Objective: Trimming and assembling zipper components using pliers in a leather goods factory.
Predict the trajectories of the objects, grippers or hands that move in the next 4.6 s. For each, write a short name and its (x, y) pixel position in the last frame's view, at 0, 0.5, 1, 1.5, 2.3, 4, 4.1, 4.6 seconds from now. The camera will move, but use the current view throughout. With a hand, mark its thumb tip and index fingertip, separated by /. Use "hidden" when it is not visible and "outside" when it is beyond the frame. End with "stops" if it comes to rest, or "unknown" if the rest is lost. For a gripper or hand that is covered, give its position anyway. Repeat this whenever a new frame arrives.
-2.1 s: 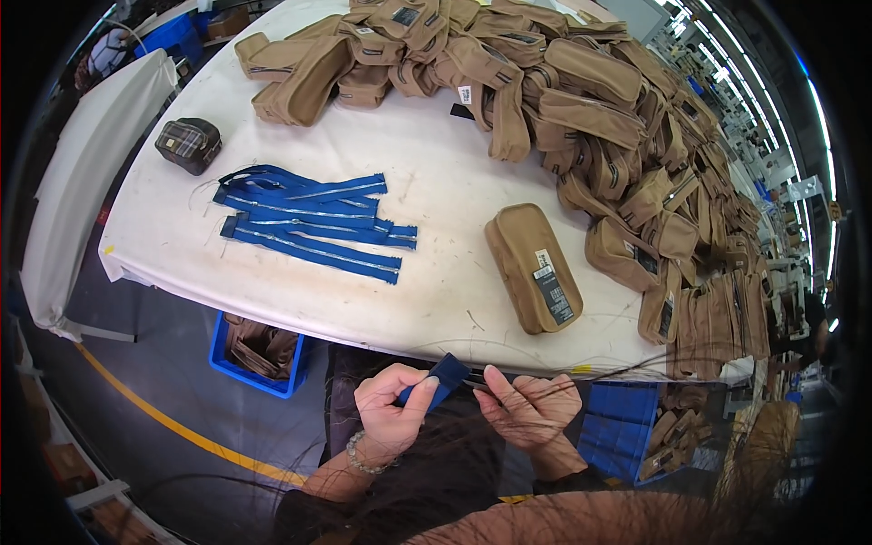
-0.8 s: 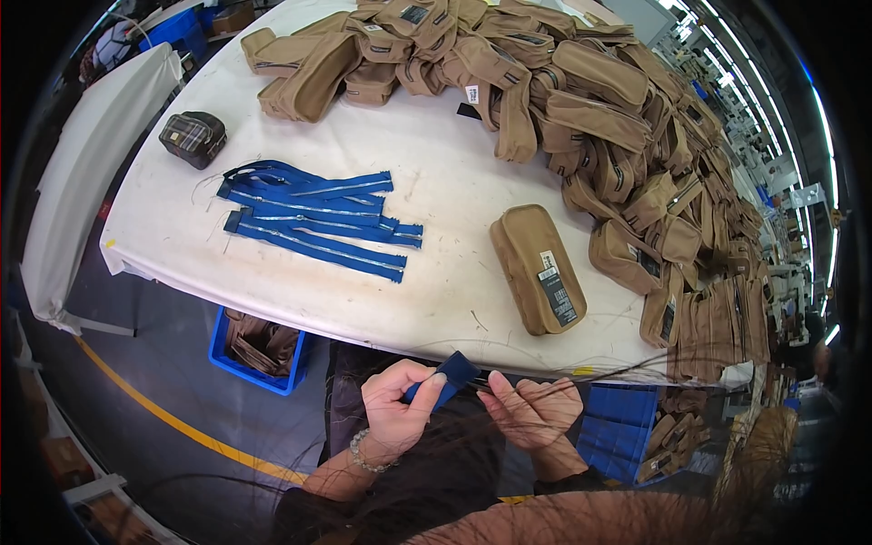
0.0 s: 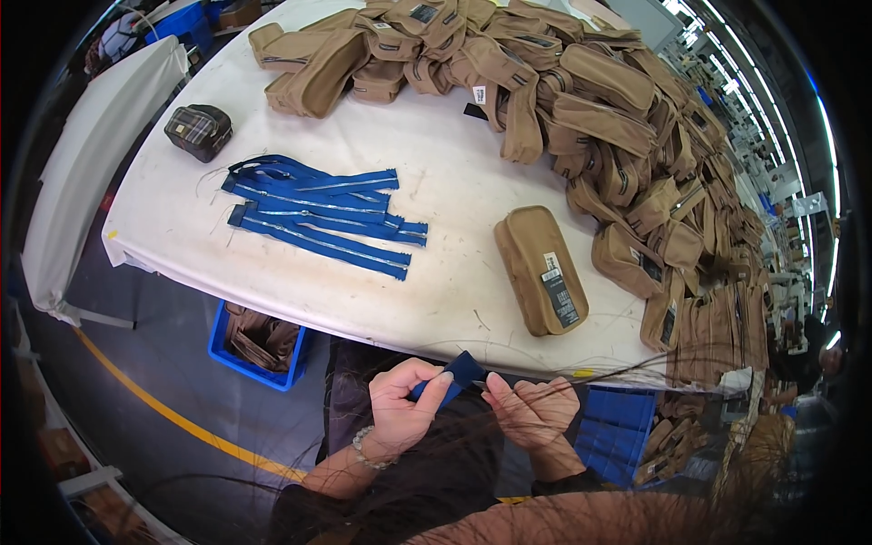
left hand: (445, 375)/(443, 377) (439, 373)/(437, 375) (439, 372)/(438, 378) (451, 368)/(448, 383) (452, 377)/(451, 382) (459, 391)/(454, 395) (460, 390)/(455, 395) (463, 392)/(460, 403)

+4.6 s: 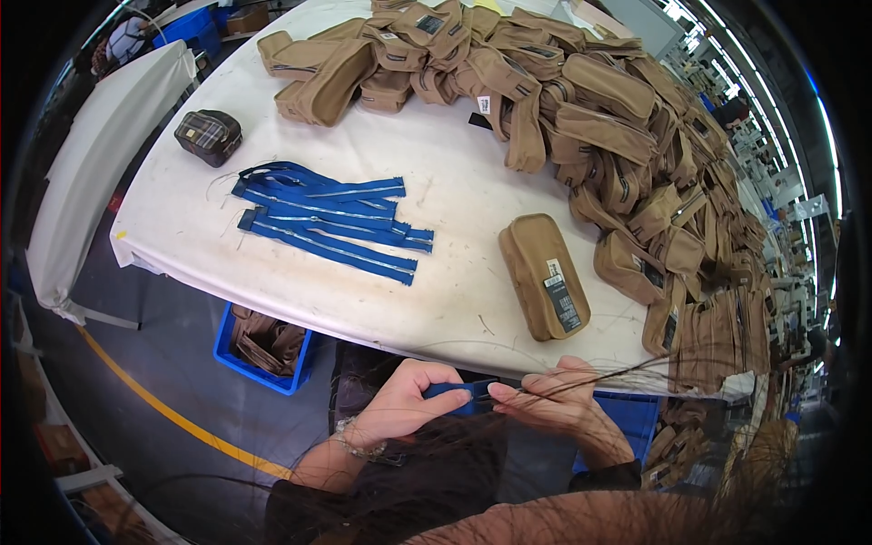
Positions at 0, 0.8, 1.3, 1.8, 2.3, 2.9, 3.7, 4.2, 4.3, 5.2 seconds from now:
right hand: (504, 401)/(497, 389) (511, 399)/(495, 393) (506, 401)/(498, 392) (509, 403)/(495, 394) (504, 408)/(494, 398) (516, 397)/(508, 383) (514, 398)/(507, 383) (516, 400)/(507, 384) (515, 400)/(506, 386) (526, 395)/(502, 390)

